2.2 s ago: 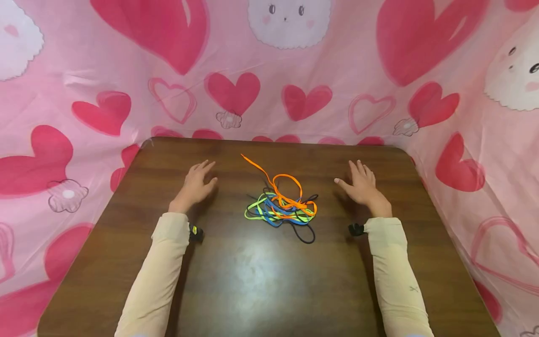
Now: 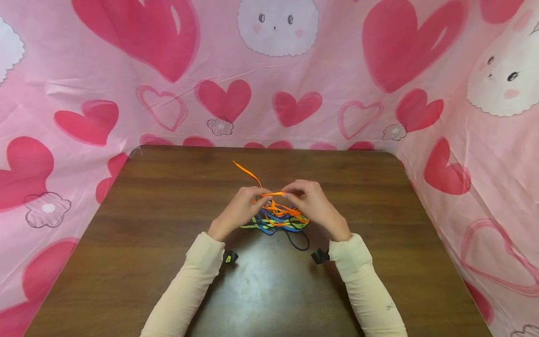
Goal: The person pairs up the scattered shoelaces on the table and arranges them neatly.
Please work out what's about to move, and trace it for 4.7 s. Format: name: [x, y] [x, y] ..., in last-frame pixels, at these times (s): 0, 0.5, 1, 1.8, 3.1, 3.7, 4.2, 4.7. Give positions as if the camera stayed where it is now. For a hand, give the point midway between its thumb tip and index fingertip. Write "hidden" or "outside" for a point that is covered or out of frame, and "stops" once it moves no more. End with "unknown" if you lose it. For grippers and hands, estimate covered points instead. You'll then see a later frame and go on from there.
orange shoelace: [276, 194] [273, 188] [272, 179] [271, 175] [280, 171] [285, 170] [284, 172] [279, 173]
left hand: [273, 200] [265, 192] [253, 180] [234, 172] [226, 177] [216, 174] [201, 177] [183, 176]
right hand: [282, 197] [293, 190] [302, 184] [319, 180] [366, 165] [384, 164] [385, 166] [385, 170]

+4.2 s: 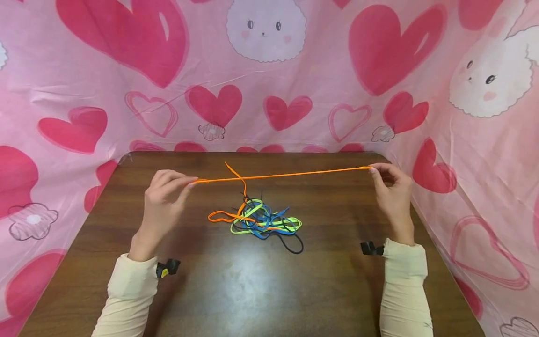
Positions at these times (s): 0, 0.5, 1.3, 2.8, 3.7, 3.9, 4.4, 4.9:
orange shoelace: [276, 175] [271, 176] [266, 172] [261, 174] [256, 164] [256, 164] [255, 163] [256, 167]
left hand: [193, 183] [175, 182] [148, 172] [161, 169] [166, 162] [166, 164] [167, 165] [166, 172]
right hand: [375, 168] [374, 171] [383, 169] [358, 175] [347, 165] [344, 166] [342, 166] [344, 172]

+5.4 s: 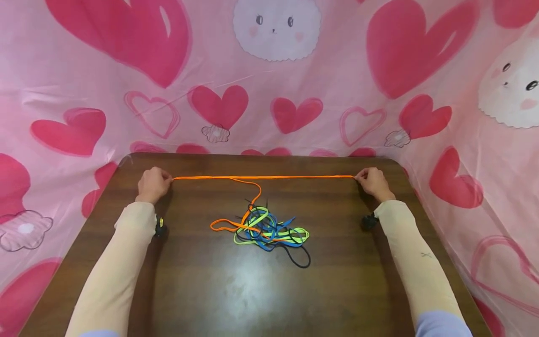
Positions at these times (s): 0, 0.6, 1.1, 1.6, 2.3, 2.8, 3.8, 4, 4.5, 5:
orange shoelace: [237, 224] [237, 224] [237, 224] [237, 224] [237, 224] [249, 206] [247, 193] [249, 193] [253, 188] [263, 184]
left hand: [168, 179] [170, 176] [172, 175] [181, 171] [254, 200] [260, 198] [246, 197] [238, 195] [230, 190] [218, 180]
right hand: [359, 179] [362, 178] [362, 178] [364, 170] [302, 182] [265, 195] [282, 201] [289, 200] [308, 192] [320, 188]

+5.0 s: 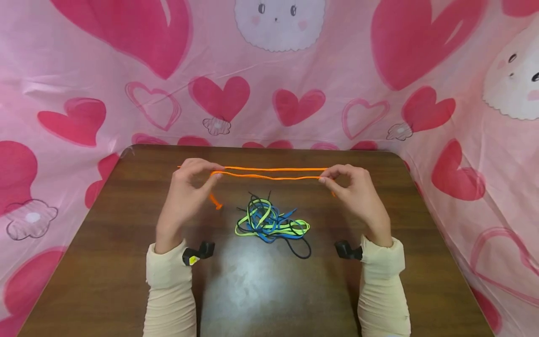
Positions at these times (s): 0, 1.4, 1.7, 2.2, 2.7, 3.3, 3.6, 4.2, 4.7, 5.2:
left hand: [221, 172] [194, 168] [188, 170] [177, 173] [165, 172] [162, 179] [159, 175] [164, 177] [169, 173] [173, 173]
right hand: [323, 181] [344, 182] [348, 180] [358, 183] [365, 179] [364, 181] [362, 182] [361, 183] [363, 180] [363, 177]

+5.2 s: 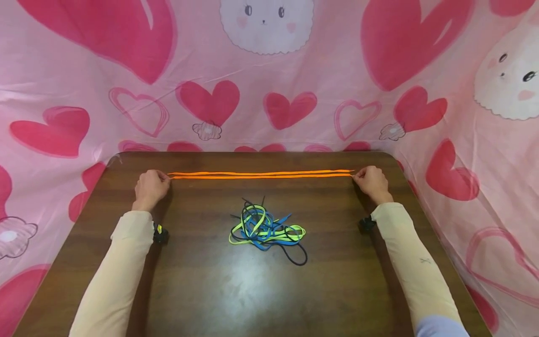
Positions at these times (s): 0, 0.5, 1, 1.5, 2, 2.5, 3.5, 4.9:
black shoelace: [255, 221] [255, 221] [255, 221] [255, 221] [255, 221] [255, 221] [263, 210] [237, 206]
left hand: [163, 180] [165, 176] [166, 175] [174, 175] [231, 192] [248, 199] [269, 210] [230, 215]
right hand: [358, 178] [357, 176] [357, 175] [355, 172] [284, 191] [262, 204] [267, 193] [320, 191]

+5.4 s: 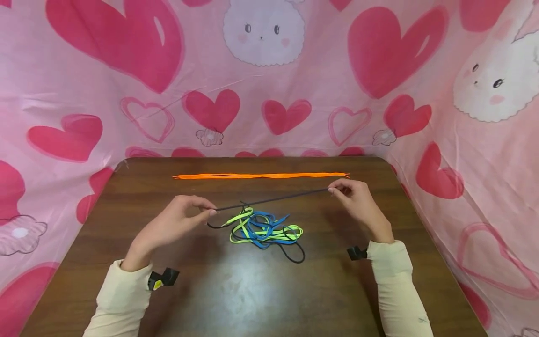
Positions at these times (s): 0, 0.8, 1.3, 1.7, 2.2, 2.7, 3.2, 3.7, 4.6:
black shoelace: [229, 208] [218, 210] [216, 197] [227, 195] [233, 194] [244, 194] [246, 203] [263, 211] [258, 199]
left hand: [213, 216] [183, 218] [154, 201] [126, 200] [101, 196] [92, 202] [87, 200] [134, 228] [117, 215]
right hand: [330, 191] [351, 192] [364, 187] [374, 188] [386, 188] [400, 188] [405, 188] [403, 191] [404, 181]

